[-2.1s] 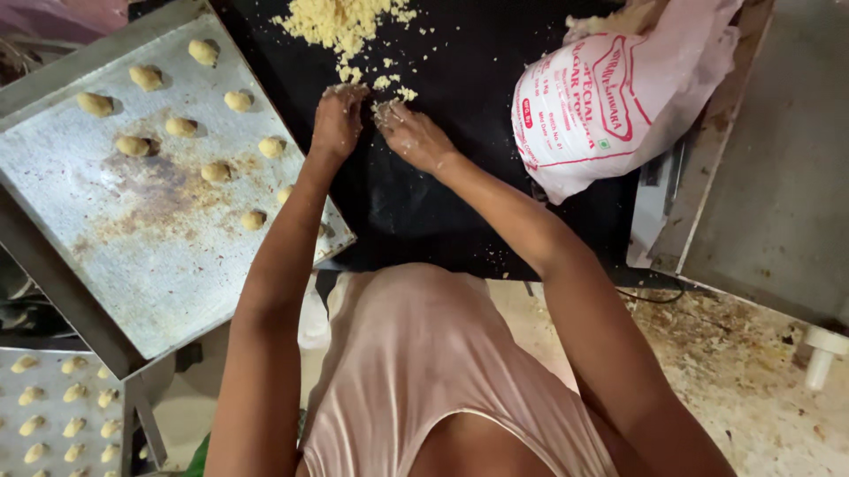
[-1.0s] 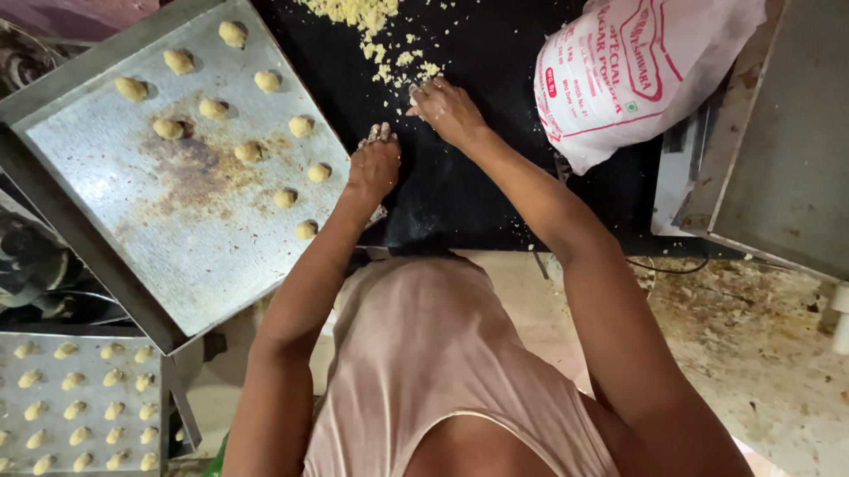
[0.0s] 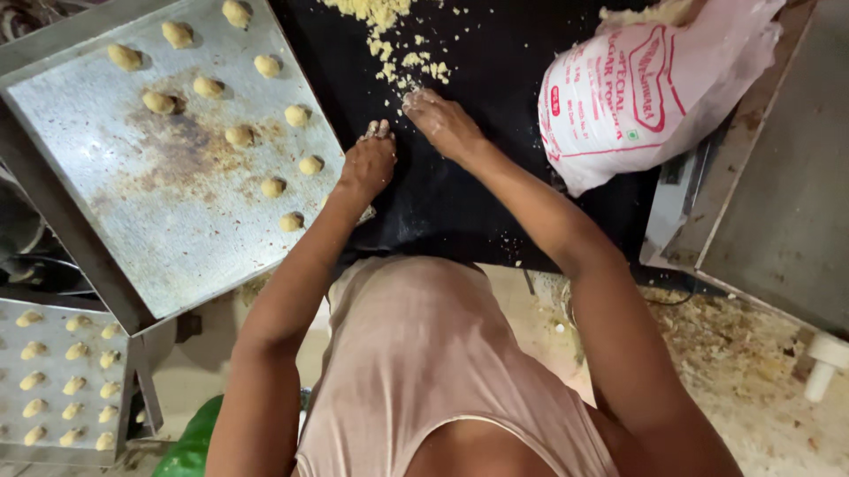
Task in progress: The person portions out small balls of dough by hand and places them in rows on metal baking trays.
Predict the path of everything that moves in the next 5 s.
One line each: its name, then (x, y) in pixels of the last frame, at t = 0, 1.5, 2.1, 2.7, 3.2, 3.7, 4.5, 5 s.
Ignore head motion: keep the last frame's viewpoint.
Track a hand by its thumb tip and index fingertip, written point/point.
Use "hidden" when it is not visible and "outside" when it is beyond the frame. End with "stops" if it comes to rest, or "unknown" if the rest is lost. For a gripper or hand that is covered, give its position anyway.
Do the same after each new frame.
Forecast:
small yellow dough ball: (418, 106) (412, 102) (415, 112) (408, 110) (397, 116) (305, 115) (19, 112) (72, 104)
left hand: (390, 150)/(388, 130) (389, 145)/(387, 133) (390, 149)/(387, 125) (390, 148)/(386, 129) (388, 158)/(391, 141) (226, 197)/(221, 176) (46, 169)/(11, 134) (89, 115)/(78, 102)
right hand: (409, 115)/(398, 103) (415, 117)/(401, 87) (413, 130)/(409, 87) (405, 121)/(393, 108) (415, 124)/(396, 115) (309, 115)/(304, 103) (70, 116)/(49, 72) (427, 67)/(428, 60)

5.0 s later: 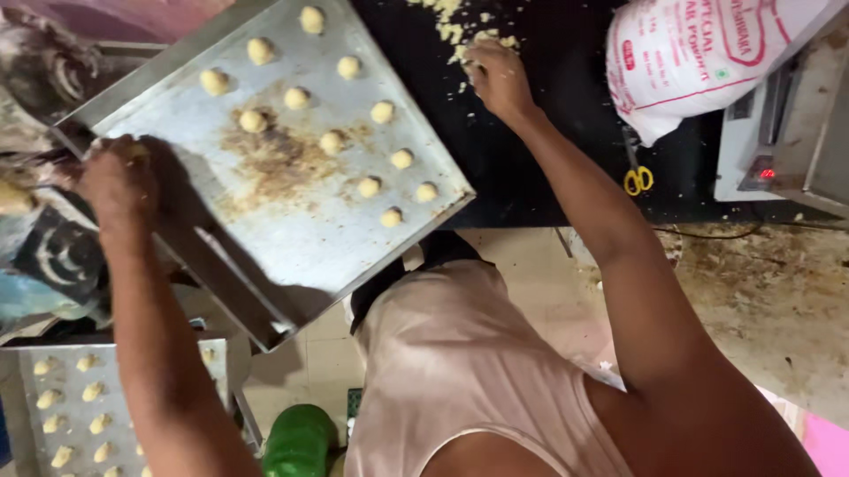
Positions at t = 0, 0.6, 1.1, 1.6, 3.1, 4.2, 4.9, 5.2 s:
small yellow dough ball: (133, 152) (171, 177) stops
left hand: (148, 160)/(137, 150) (381, 167)/(386, 129) (468, 116)/(462, 83) (457, 121)/(460, 109) (461, 130)/(458, 109) stops
right hand: (466, 56)/(467, 48) (459, 45)/(450, 21) (475, 91)/(466, 73) (494, 112)/(471, 99) (510, 129)/(495, 108) (506, 117)/(496, 109) (522, 128)/(505, 109) (502, 125)/(498, 111)

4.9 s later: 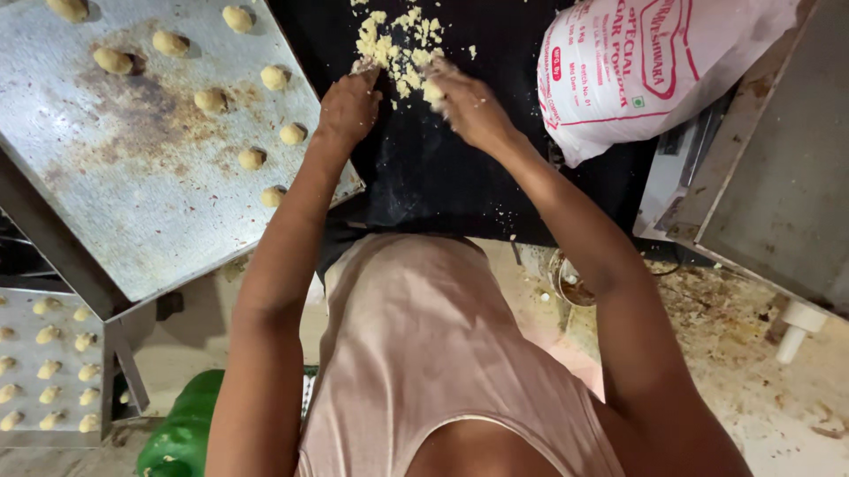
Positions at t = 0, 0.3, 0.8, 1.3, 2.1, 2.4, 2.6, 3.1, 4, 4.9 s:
small yellow dough ball: (432, 90) (430, 84) (429, 93) (425, 80) (438, 80) (448, 87) (456, 88) (445, 105) (403, 106) (63, 23)
left hand: (377, 95)/(377, 70) (377, 94)/(376, 68) (378, 94)/(376, 70) (371, 73)/(368, 44) (272, 86)/(268, 46) (227, 94)/(221, 56) (172, 86)/(167, 60) (237, 80)/(241, 61) (127, 124)/(107, 98) (22, 46)/(11, 25)
right hand: (441, 104)/(426, 80) (423, 98)/(421, 82) (445, 97)/(426, 81) (431, 98)/(417, 79) (431, 98)/(432, 67) (445, 96)/(440, 75) (458, 98)/(447, 79) (445, 115)/(446, 86) (407, 101)/(393, 87) (110, 33)/outside

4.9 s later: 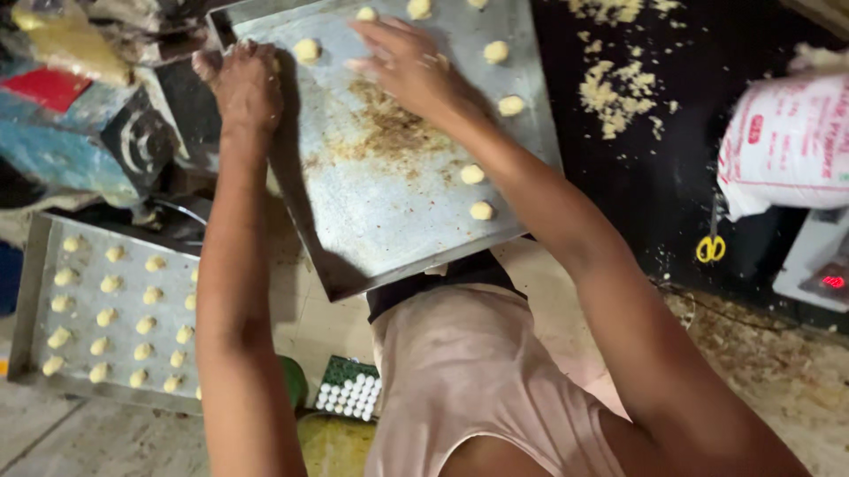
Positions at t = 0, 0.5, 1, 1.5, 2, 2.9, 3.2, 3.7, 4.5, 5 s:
small yellow dough ball: (306, 52) (302, 56) (311, 97) stops
small yellow dough ball: hidden hidden hidden hidden hidden (592, 125) (588, 142) (581, 139) (575, 142) (589, 139)
left hand: (273, 69)/(269, 51) (359, 52)/(370, 27) (428, 103)/(435, 81) (562, 158)/(580, 132) (593, 151)/(594, 129) (533, 136)/(544, 116) (535, 136)/(547, 116) (536, 134)/(541, 120) (542, 123)/(564, 97) (546, 126)/(553, 123)
right hand: (365, 70)/(358, 28) (582, 96)/(645, 75) (602, 11)/(599, 23) (604, 79)/(594, 66) (603, 112)/(591, 98) (600, 128)/(592, 110) (592, 147)/(586, 143) (586, 155)/(580, 135) (585, 157)/(572, 141) (601, 158)/(594, 132)

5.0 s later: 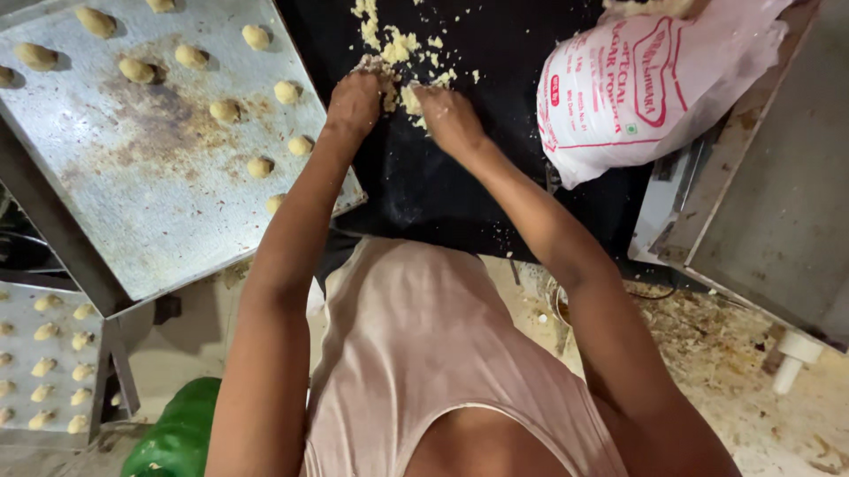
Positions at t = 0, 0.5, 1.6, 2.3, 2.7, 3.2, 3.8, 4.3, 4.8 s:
small yellow dough ball: (413, 101) (412, 96) (405, 101) (406, 112) (406, 110) (416, 107) (410, 130) (420, 133) (427, 130)
left hand: (375, 93)/(384, 91) (368, 102)/(389, 83) (375, 102)/(387, 90) (375, 101)/(389, 83) (376, 100)/(385, 92) (395, 106)/(399, 102) (381, 102)/(396, 90) (371, 101)/(375, 99) (375, 97)/(377, 99)
right hand: (428, 118)/(416, 94) (410, 109)/(408, 77) (411, 118)/(398, 89) (406, 126)/(401, 97) (407, 129)/(396, 105) (413, 118)/(412, 117) (411, 141)/(401, 129) (424, 137)/(418, 126) (419, 145)/(415, 120)

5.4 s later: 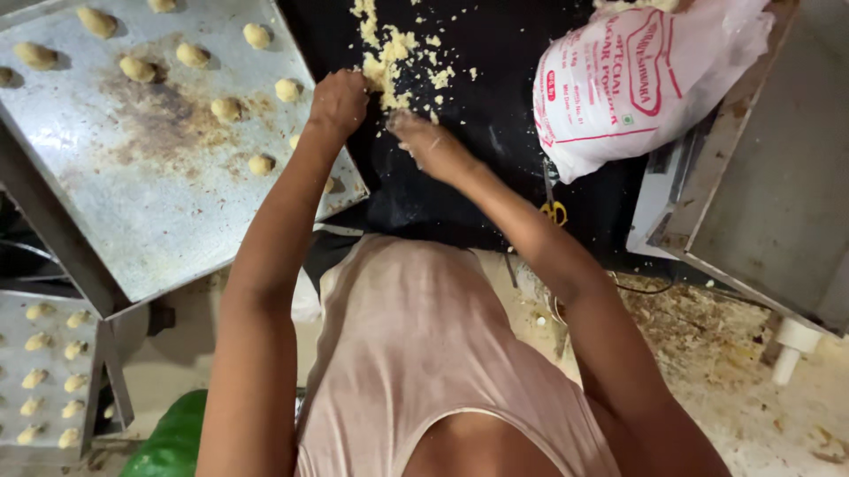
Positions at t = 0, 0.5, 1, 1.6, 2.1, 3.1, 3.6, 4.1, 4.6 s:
small yellow dough ball: (402, 126) (404, 126) (403, 127) (407, 126) (370, 109) (231, 93) (157, 85) stops
left hand: (361, 98)/(359, 95) (365, 100)/(363, 93) (360, 92)/(365, 88) (366, 109)/(378, 102) (268, 139)/(274, 126) (152, 102)/(152, 74) (137, 47)/(139, 29) (149, 27)/outside (306, 92)/(310, 60)
right hand: (413, 143)/(390, 125) (405, 148)/(397, 120) (396, 138)/(400, 114) (404, 140)/(402, 116) (363, 118)/(357, 96) (214, 78)/(190, 55) (268, 101)/(258, 67) (437, 125)/(468, 103) (411, 57)/(417, 19)

